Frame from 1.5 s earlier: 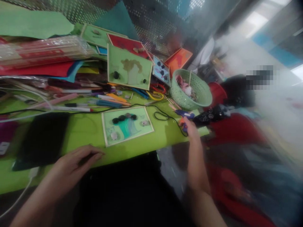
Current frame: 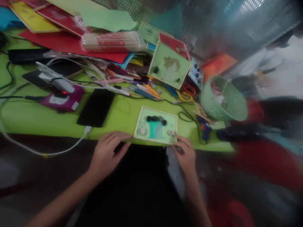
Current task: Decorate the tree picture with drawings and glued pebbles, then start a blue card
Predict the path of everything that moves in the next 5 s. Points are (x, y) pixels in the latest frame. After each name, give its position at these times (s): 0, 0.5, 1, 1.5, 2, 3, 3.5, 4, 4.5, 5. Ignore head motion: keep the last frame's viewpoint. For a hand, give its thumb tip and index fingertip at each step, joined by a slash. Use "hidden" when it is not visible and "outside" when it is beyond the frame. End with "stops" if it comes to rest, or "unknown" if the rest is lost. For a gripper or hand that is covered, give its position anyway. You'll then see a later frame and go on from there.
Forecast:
green tree picture with black pebbles: (157, 125) (160, 137) (160, 144) (164, 116) (164, 111) (218, 54) (207, 59) (196, 66) stops
left hand: (128, 143)/(131, 139) (134, 148)/(142, 150) (142, 148)/(147, 148) (146, 120)/(149, 111) (147, 107)/(149, 103) (143, 105)/(149, 108) (144, 108)/(149, 111) (144, 109)/(149, 115) (144, 107)/(149, 114) (143, 107)/(148, 115)
right hand: (175, 146)/(174, 144) (181, 156)/(180, 156) (181, 162)/(182, 160) (184, 134)/(193, 119) (180, 119)/(178, 116) (226, 58)/(228, 60) (214, 58)/(215, 59) (207, 64)/(214, 60) (153, 41)/(150, 38) (155, 43)/(155, 44)

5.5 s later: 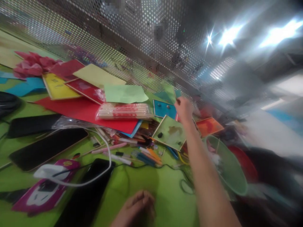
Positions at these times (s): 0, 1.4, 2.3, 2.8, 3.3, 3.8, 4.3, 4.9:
pale green framed card with grey pebbles: (169, 92) (161, 103) stops
plastic pack of wooden sticks: (124, 112) (120, 108) (128, 93) (130, 88) stops
yellow framed card with pebble animals: hidden hidden hidden (149, 102) (151, 105) (157, 102) (165, 102) (166, 103)
right hand: (177, 102)/(176, 102) (144, 110)/(135, 102) (140, 112)/(138, 95) (154, 109)/(152, 96) (158, 108)/(153, 105) (165, 114)/(160, 103) (158, 111)/(154, 106) (155, 111)/(152, 109)

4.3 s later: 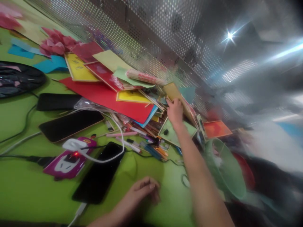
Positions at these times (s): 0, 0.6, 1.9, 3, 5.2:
yellow framed card with pebble animals: (178, 98) (179, 99) (171, 95) (224, 142) (173, 138)
green framed card with brown patch: (174, 132) (174, 132) (174, 132) (169, 148) (173, 98)
left hand: (156, 185)/(157, 190) (155, 184)/(158, 190) (157, 183)/(158, 187) (161, 159)/(156, 144) (158, 120)/(156, 114)
right hand: (169, 106)/(166, 101) (167, 106)/(164, 103) (173, 99)/(172, 99) (244, 154)/(246, 152) (165, 150)/(161, 144)

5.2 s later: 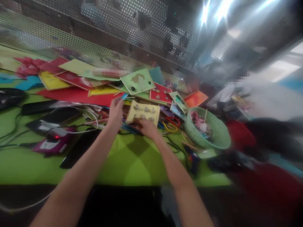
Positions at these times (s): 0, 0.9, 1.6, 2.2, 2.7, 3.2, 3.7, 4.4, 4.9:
yellow framed card with pebble animals: (143, 113) (139, 118) (137, 118) (138, 118) (138, 119) (138, 119) (138, 119) (140, 118) (135, 118)
left hand: (123, 101)/(122, 98) (130, 117)/(132, 110) (117, 106)/(116, 99) (119, 105)/(114, 102) unknown
right hand: (139, 125)/(133, 121) (158, 122)/(158, 117) (155, 123)/(153, 120) (154, 123)/(152, 121) (154, 123)/(152, 121) (153, 123)/(151, 122) (153, 123)/(151, 122) (153, 123)/(151, 121) (122, 110)/(122, 111)

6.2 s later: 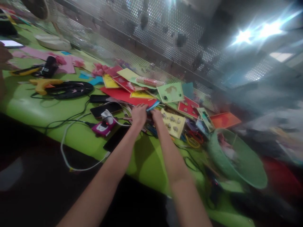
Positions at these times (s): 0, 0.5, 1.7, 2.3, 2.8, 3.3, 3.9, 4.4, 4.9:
light blue paper sheet: (153, 106) (154, 109) (160, 115) (197, 161) (164, 181) (162, 167) (159, 163) stops
right hand: (150, 111)/(150, 113) (152, 116)/(152, 118) (166, 123)/(167, 129) (199, 193)/(198, 184) unknown

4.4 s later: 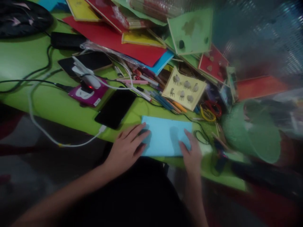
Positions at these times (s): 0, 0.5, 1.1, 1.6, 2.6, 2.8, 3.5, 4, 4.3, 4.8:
left hand: (143, 143)/(149, 133) (144, 143)/(148, 129) (144, 142)/(151, 126) (144, 140)/(148, 127) (144, 141)/(145, 129) (144, 140)/(146, 128) (140, 141)/(161, 141) (152, 148)/(166, 145) (153, 149)/(165, 144) (152, 148)/(164, 143)
right hand: (181, 141)/(185, 131) (181, 140)/(183, 130) (180, 140)/(181, 130) (180, 138)/(181, 129) (180, 139)/(182, 131) (180, 139)/(181, 131) (179, 139)/(181, 130) (179, 139)/(181, 130) (183, 146)/(190, 134) (154, 167)/(155, 151)

